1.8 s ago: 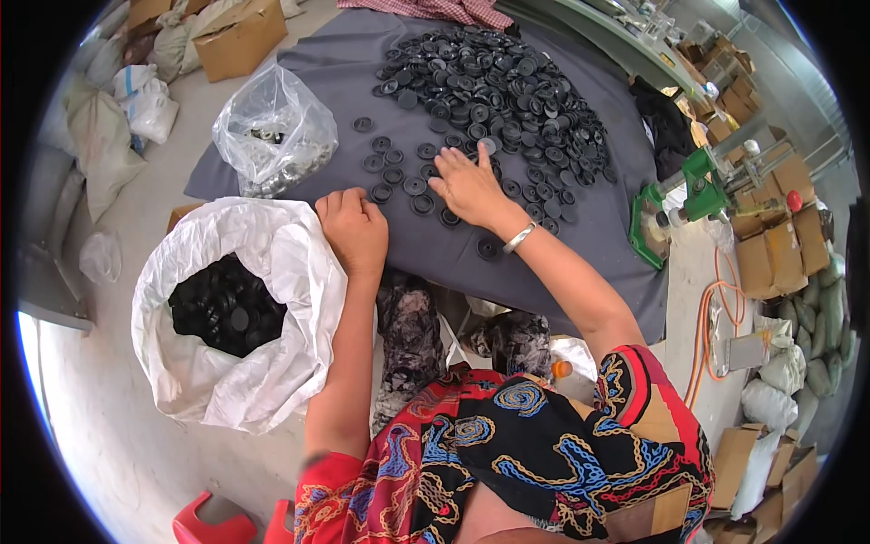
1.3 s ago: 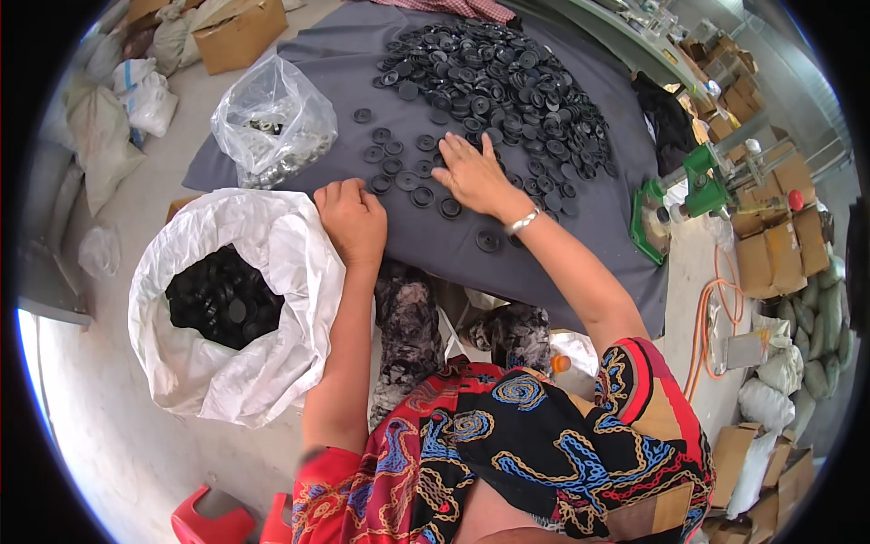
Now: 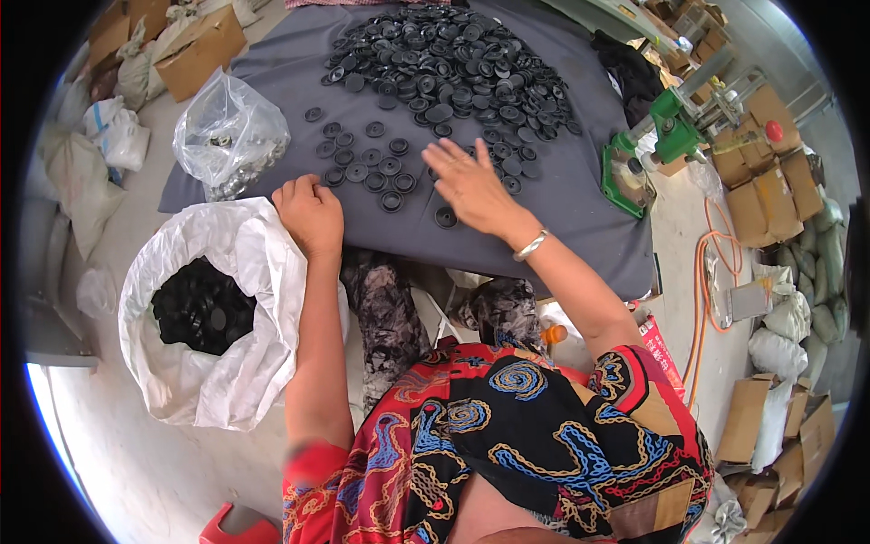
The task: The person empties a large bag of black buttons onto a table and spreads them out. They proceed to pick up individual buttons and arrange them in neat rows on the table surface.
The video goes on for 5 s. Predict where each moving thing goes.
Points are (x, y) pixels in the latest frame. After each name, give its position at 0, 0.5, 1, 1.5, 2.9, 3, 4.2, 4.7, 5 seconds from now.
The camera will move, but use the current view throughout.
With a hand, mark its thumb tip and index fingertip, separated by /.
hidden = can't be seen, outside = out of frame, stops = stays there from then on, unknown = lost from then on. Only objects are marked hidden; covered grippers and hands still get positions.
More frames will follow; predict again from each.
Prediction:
right hand: (437, 186)/(428, 155) (449, 196)/(442, 167) (454, 159)/(458, 131) (426, 125)/(432, 116) (503, 119)/(508, 106) (501, 118)/(504, 105) (477, 108)/(468, 99) (461, 119)/(453, 112) (455, 108)/(452, 104)

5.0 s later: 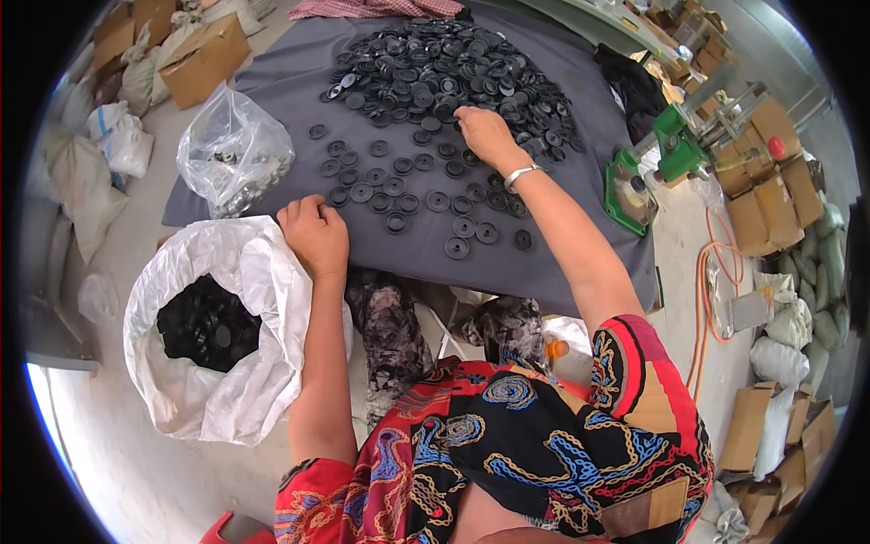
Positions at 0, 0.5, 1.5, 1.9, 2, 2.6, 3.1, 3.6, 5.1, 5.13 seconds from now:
round black button: hidden hidden hidden hidden hidden (500, 164) (474, 163) hidden hidden hidden
right hand: (457, 126)/(454, 122) (438, 133)/(427, 129) (396, 125)/(393, 121) (405, 131)/(404, 127) (444, 134)/(443, 129) (493, 172)/(498, 158) (470, 179)/(473, 159) (448, 199)/(450, 163) (514, 194)/(513, 185) (514, 192)/(514, 183)

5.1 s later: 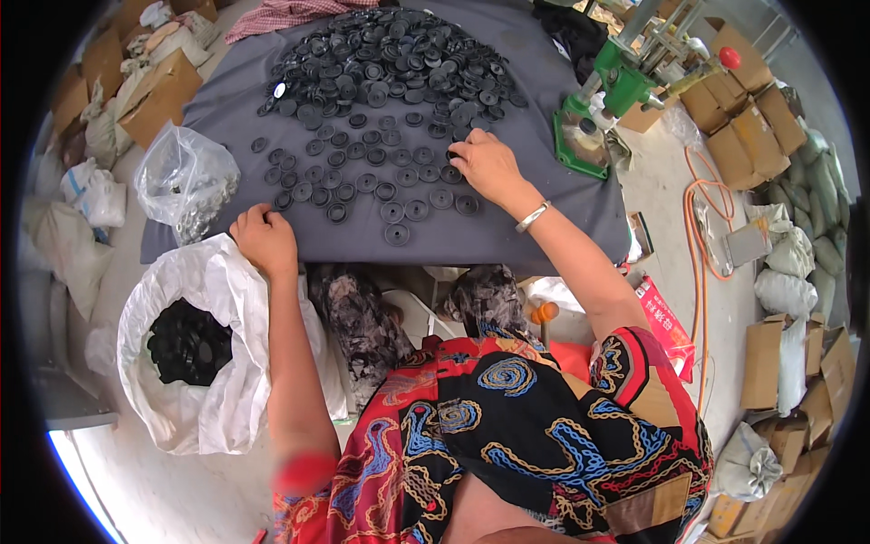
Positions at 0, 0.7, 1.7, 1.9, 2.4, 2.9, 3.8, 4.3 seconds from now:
round black button: hidden (480, 153) (485, 207) stops
right hand: (458, 160)/(456, 151) (481, 167)/(479, 153) (495, 206)/(483, 195) (481, 180)/(466, 168) (463, 144)/(466, 135) (475, 121)/(475, 119) (509, 175)/(505, 170) (477, 126)/(486, 114)

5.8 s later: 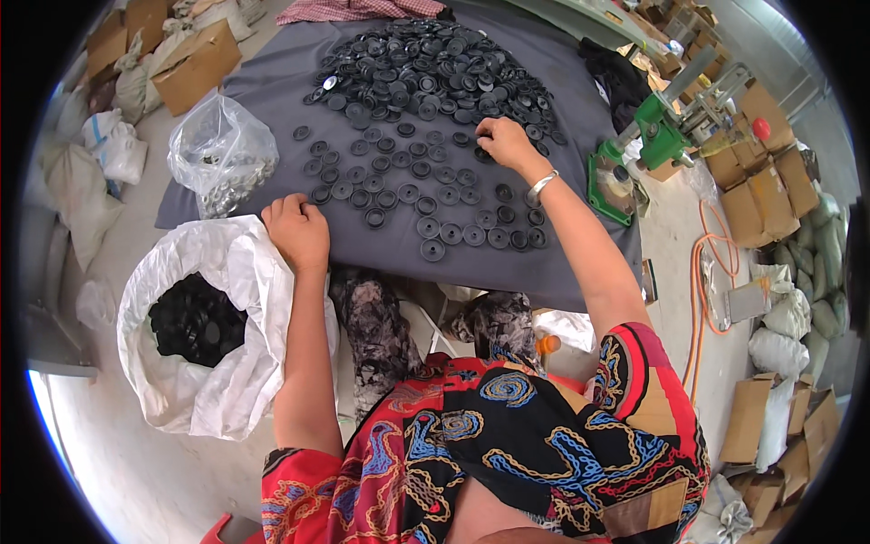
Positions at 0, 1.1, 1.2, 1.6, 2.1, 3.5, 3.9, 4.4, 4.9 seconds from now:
round black button: hidden hidden hidden (504, 149) (498, 173) hidden hidden hidden hidden
right hand: (480, 141)/(480, 132) (481, 142)/(482, 138) (483, 140)/(484, 137) (512, 152)/(504, 149) (495, 179)/(495, 169) (520, 158)/(518, 145) (515, 143)/(520, 139) (548, 177)/(547, 176) (427, 177)/(432, 140)

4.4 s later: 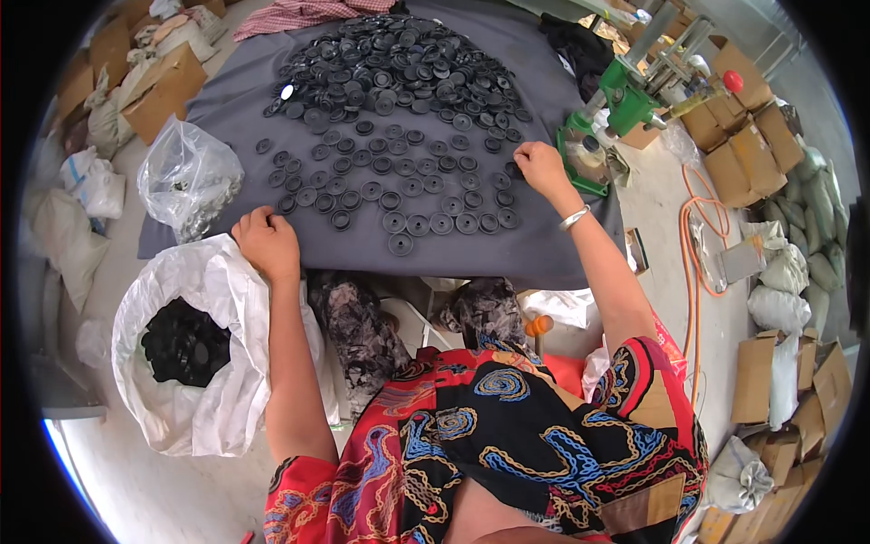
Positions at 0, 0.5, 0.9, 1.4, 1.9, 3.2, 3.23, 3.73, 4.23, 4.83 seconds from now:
right hand: (515, 155)/(514, 155) (388, 171)/(390, 134) (344, 184)/(355, 141) (305, 217)/(302, 171) (321, 161)/(337, 123) (308, 137)/(310, 136) (308, 133)/(309, 132) (287, 151)/(283, 144) (267, 162)/(270, 150) (390, 110)/(392, 101)

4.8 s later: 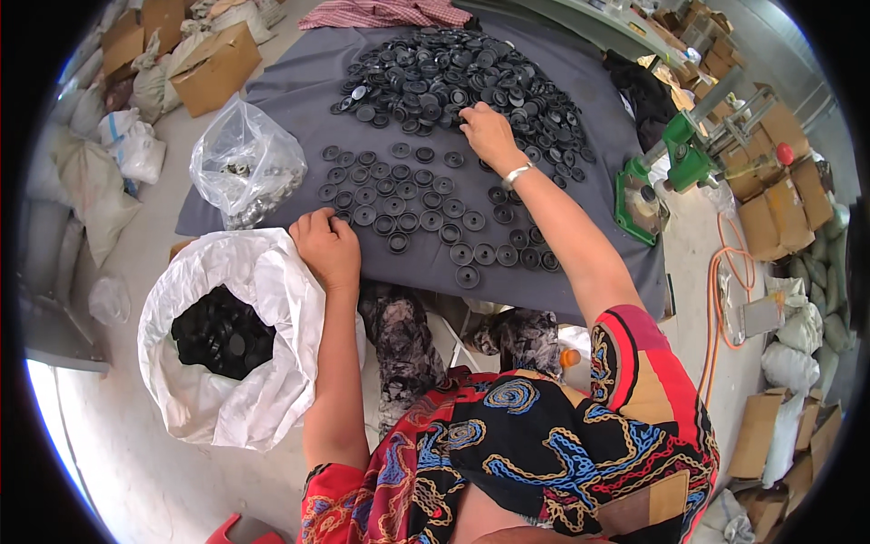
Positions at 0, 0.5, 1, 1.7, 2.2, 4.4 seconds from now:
round black button: hidden hidden (493, 132) (475, 186) (472, 185) hidden
right hand: (462, 130)/(465, 121) (461, 180)/(469, 170) (487, 139)/(499, 128) (471, 189)/(475, 182) (471, 185)/(478, 180) (526, 159)/(531, 150)

